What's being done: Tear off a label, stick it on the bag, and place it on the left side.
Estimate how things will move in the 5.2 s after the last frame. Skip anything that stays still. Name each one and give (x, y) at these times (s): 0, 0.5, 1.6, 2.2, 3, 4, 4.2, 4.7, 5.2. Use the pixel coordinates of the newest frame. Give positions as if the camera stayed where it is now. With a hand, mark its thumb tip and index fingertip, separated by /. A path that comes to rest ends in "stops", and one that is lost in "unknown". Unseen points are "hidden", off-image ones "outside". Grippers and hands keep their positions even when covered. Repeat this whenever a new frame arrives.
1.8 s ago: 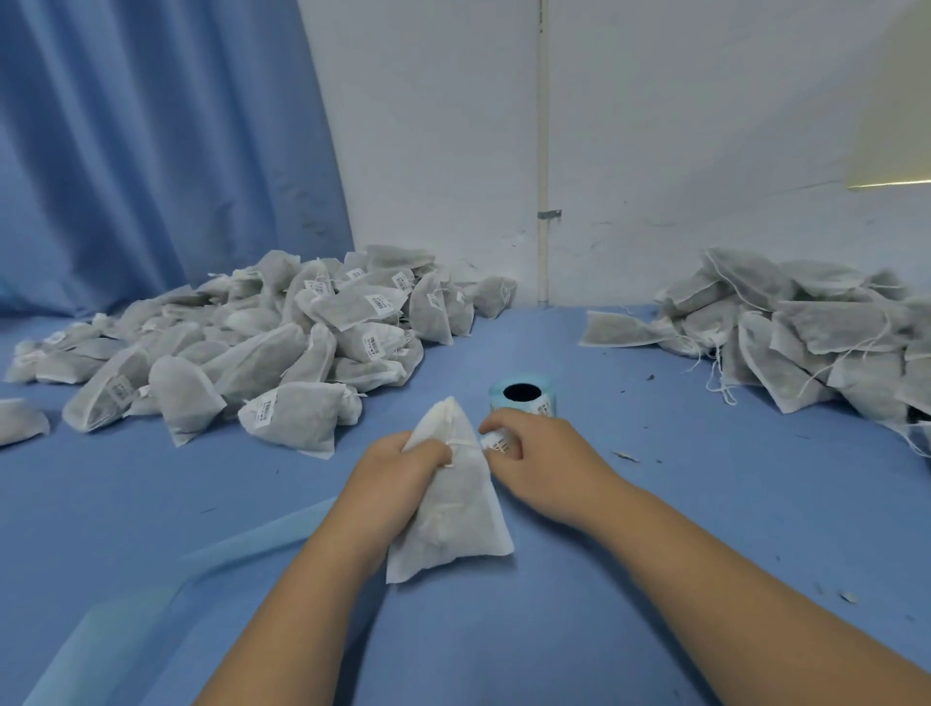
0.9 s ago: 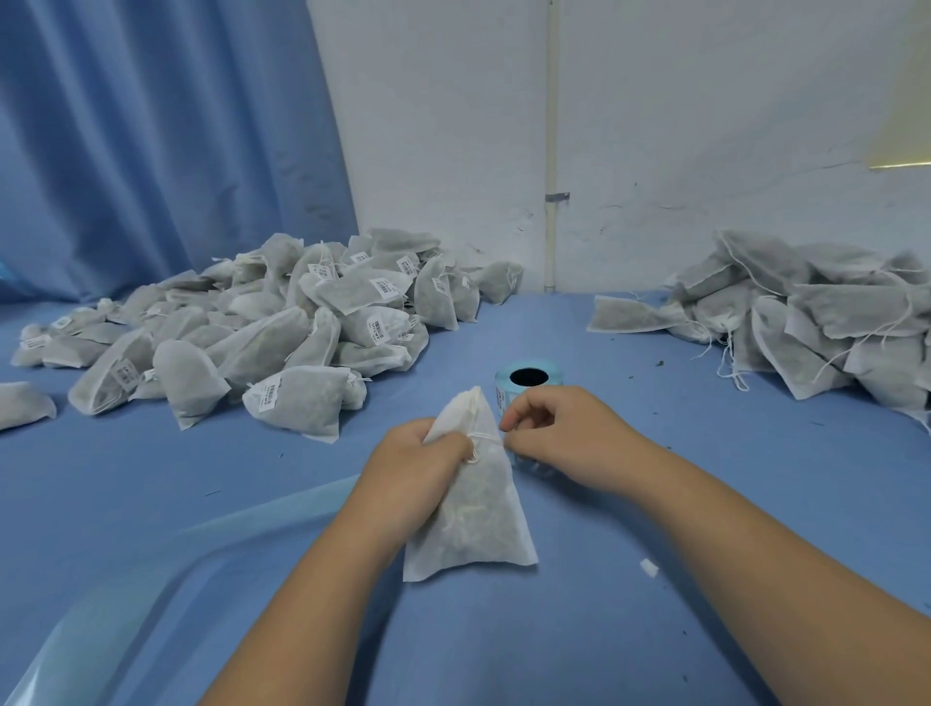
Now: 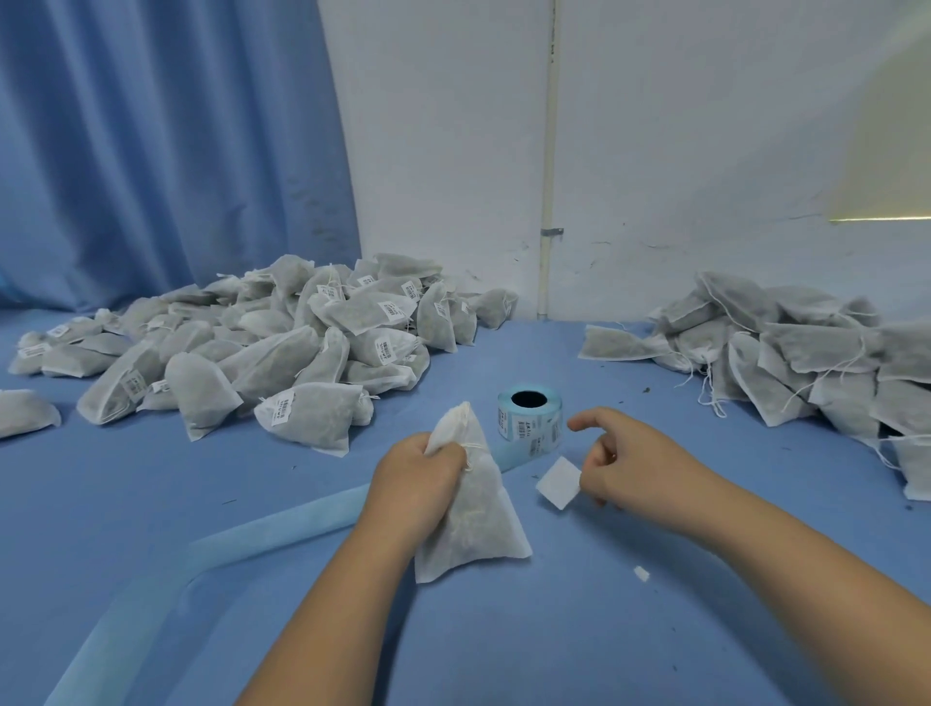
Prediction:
white non-woven drawstring bag: (473, 504) (652, 605) (757, 575) (738, 543) (750, 545) (797, 605) (842, 622) (707, 539) (637, 466)
white barcode label: (560, 482) (722, 488) (802, 507) (795, 505) (788, 524) (791, 543) (825, 546) (706, 479) (631, 415)
left hand: (452, 449)/(452, 464) (679, 514)/(665, 542) (759, 557)/(744, 523) (761, 543)/(744, 514) (765, 537)/(748, 535) (788, 517)/(804, 531) (831, 570)/(818, 546) (675, 469)/(694, 487) (504, 426)/(538, 442)
right hand: (584, 478)/(559, 429) (750, 542)/(684, 454) (821, 527)/(841, 467) (816, 533)/(825, 454) (784, 549)/(769, 480) (783, 518)/(782, 491) (832, 519)/(798, 520) (740, 542)/(714, 549) (653, 480)/(646, 483)

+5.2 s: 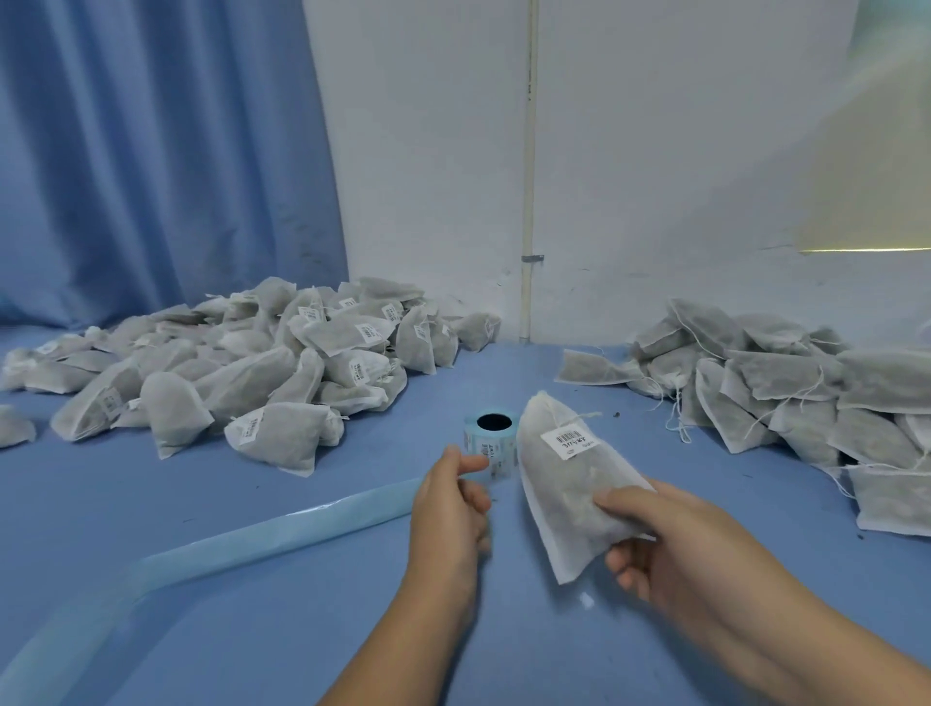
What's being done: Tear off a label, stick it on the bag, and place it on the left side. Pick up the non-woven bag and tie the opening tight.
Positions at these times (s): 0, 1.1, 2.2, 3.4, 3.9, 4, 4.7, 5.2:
white non-woven drawstring bag: (730, 408) (730, 408) (730, 408) (629, 506) (656, 587) (653, 585) (688, 606) (677, 609)
left hand: (455, 447)/(488, 464) (419, 439)/(458, 452) (633, 474)/(656, 486) (657, 455)/(639, 459) (719, 544)/(752, 532) (753, 529)/(758, 522) (776, 578)/(799, 595) (811, 540)/(841, 591)
right hand: (587, 503)/(581, 505) (461, 354)/(453, 358) (708, 451)/(698, 432) (639, 585)/(615, 528) (744, 507)/(729, 455) (749, 514)/(745, 550) (788, 509)/(793, 537) (793, 491)/(802, 518)

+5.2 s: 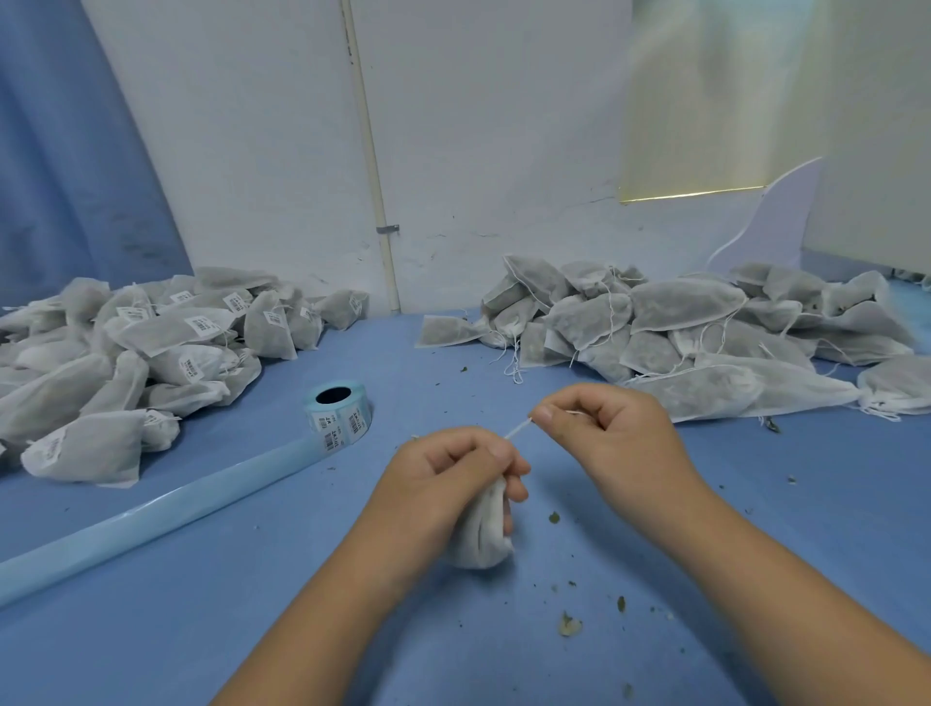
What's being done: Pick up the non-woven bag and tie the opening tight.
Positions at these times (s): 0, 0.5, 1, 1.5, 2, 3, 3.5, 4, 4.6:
white non-woven drawstring bag: (479, 527) (400, 505) (454, 538) (454, 591) (469, 609) (465, 632) (470, 630) (471, 627) (441, 614)
left hand: (512, 444)/(529, 478) (490, 447)/(502, 476) (467, 447)/(470, 479) (470, 454)/(467, 472) (489, 481)/(486, 518) (509, 496)/(512, 509) (527, 485)/(506, 510) (515, 478)/(500, 499) (495, 448)/(498, 474)
right hand: (534, 408)/(537, 428) (498, 470)/(497, 491) (500, 441)/(502, 467) (502, 452)/(495, 447) (496, 485)/(496, 494) (516, 496)/(510, 510) (526, 500)/(513, 507) (526, 499)/(515, 507) (491, 462)/(503, 469)

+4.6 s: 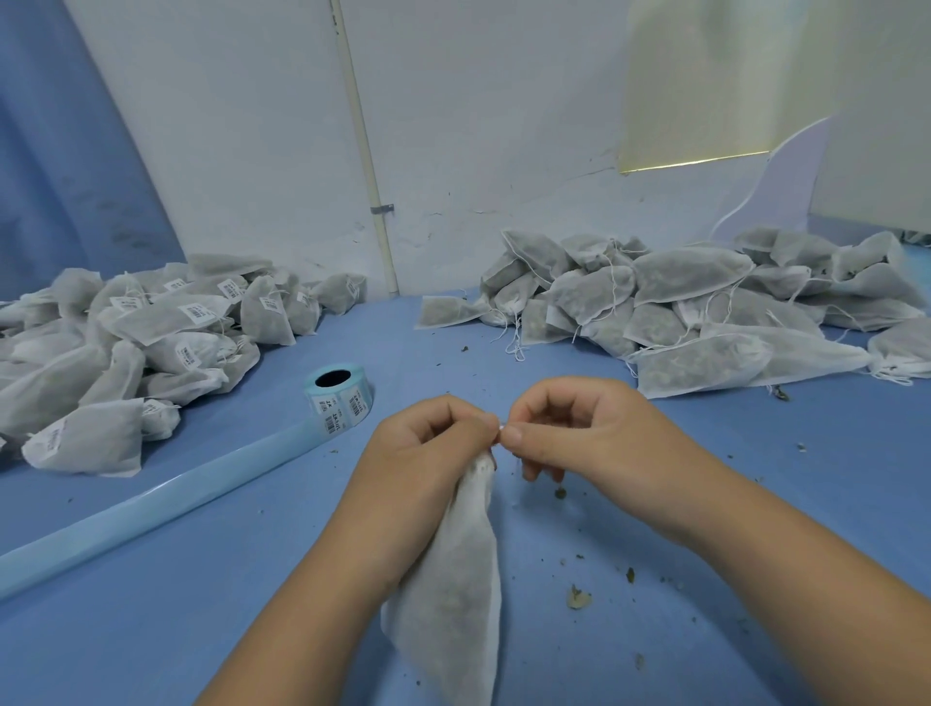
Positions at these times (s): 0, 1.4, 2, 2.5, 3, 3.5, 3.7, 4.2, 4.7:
white non-woven drawstring bag: (448, 590) (433, 591) (432, 595) (432, 593) (437, 591) (434, 589) (435, 586) (428, 599) (431, 595)
left hand: (498, 421)/(501, 448) (490, 432)/(489, 459) (488, 427)/(487, 460) (489, 428)/(485, 459) (499, 427)/(498, 451) (493, 433)/(503, 450) (480, 427)/(490, 454) (495, 443)/(486, 478) (503, 446)/(487, 478)
right hand: (495, 436)/(506, 443) (503, 445)/(498, 460) (500, 450)/(495, 452) (500, 445)/(497, 442) (505, 441)/(501, 455) (504, 446)/(498, 456) (507, 441)/(505, 431) (497, 447)/(499, 445) (500, 446)/(509, 440)

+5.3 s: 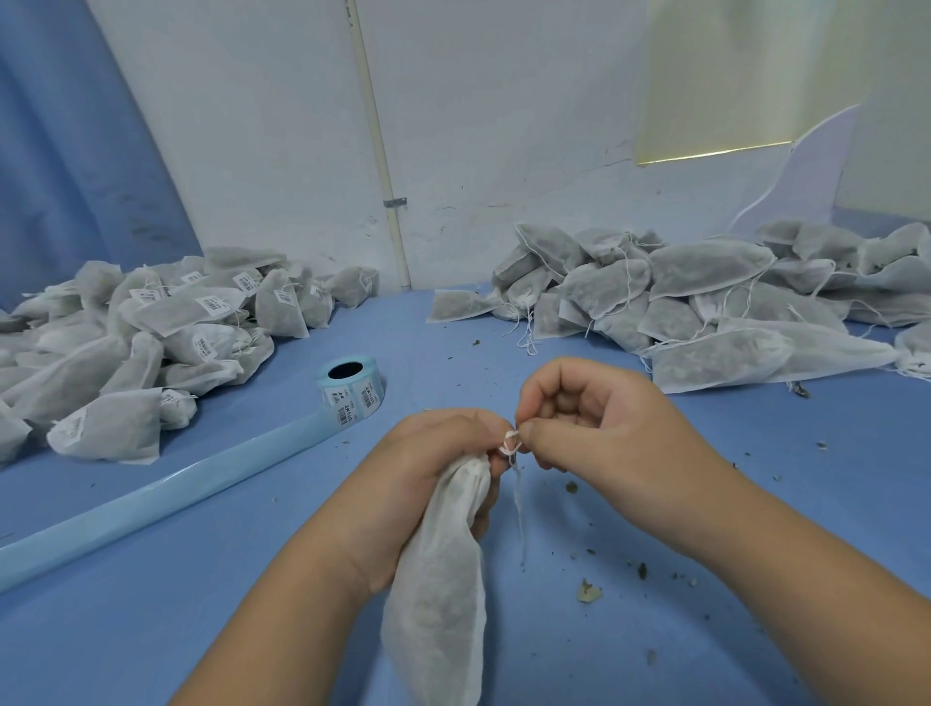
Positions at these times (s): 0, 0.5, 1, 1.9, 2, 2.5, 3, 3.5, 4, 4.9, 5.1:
white non-woven drawstring bag: (439, 584) (447, 585) (449, 575) (454, 574) (456, 573) (463, 571) (463, 574) (460, 577) (458, 580) (447, 576) (436, 566)
left hand: (505, 442)/(495, 470) (511, 434)/(501, 469) (499, 417)/(498, 444) (512, 426)/(489, 445) (507, 420)/(485, 446) (501, 407)/(483, 442) (502, 410)/(489, 441) (510, 415)/(511, 438) (513, 411)/(520, 431) (504, 412)/(508, 429) (488, 408)/(494, 425)
right hand: (513, 435)/(514, 430) (524, 417)/(524, 409) (524, 426)/(523, 412) (513, 434)/(510, 439) (514, 431)/(507, 440) (518, 431)/(519, 436) (505, 433)/(510, 430) (512, 428)/(517, 449) (521, 438)/(526, 452) (534, 431)/(534, 446) (547, 418)/(553, 430)

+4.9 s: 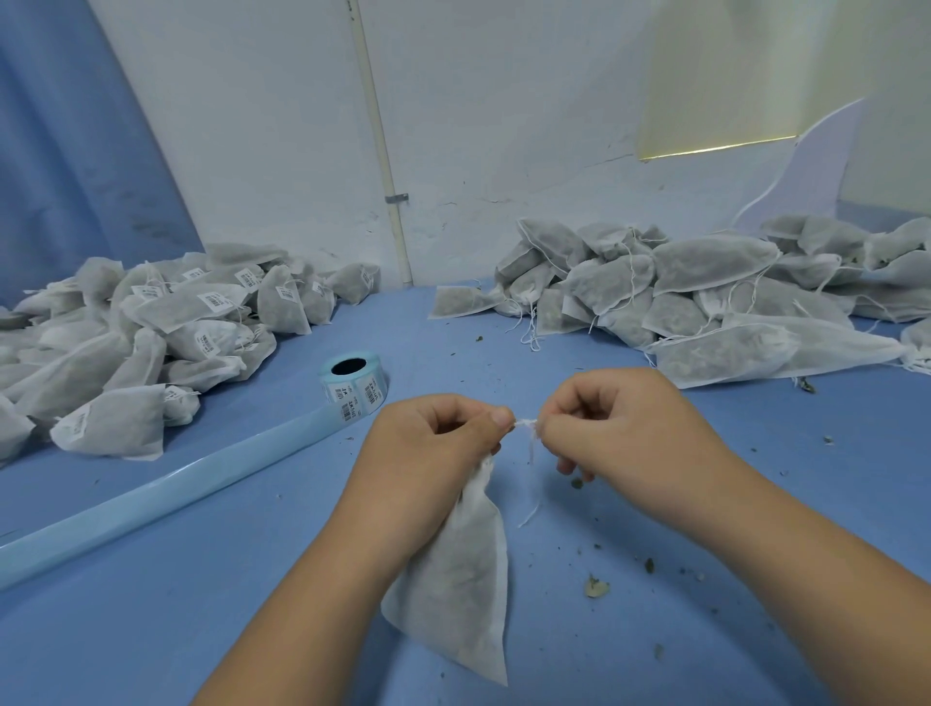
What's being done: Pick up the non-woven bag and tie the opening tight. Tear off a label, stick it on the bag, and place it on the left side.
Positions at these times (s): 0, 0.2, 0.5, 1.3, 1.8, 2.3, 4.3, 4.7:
white non-woven drawstring bag: (454, 571) (443, 561) (450, 570) (441, 558) (443, 556) (461, 548) (297, 441) (304, 442)
left hand: (510, 407)/(515, 425) (494, 403)/(500, 420) (516, 414)/(528, 432) (494, 412)/(498, 434) (493, 409)/(497, 431) (524, 452)/(513, 488) (281, 409)/(284, 414) unknown
right hand: (540, 426)/(540, 441) (555, 413)/(560, 425) (559, 382)/(572, 393) (549, 418)/(546, 422) (532, 423)/(517, 406) (553, 388)/(554, 400) (360, 414)/(348, 385) (332, 414)/(337, 411)

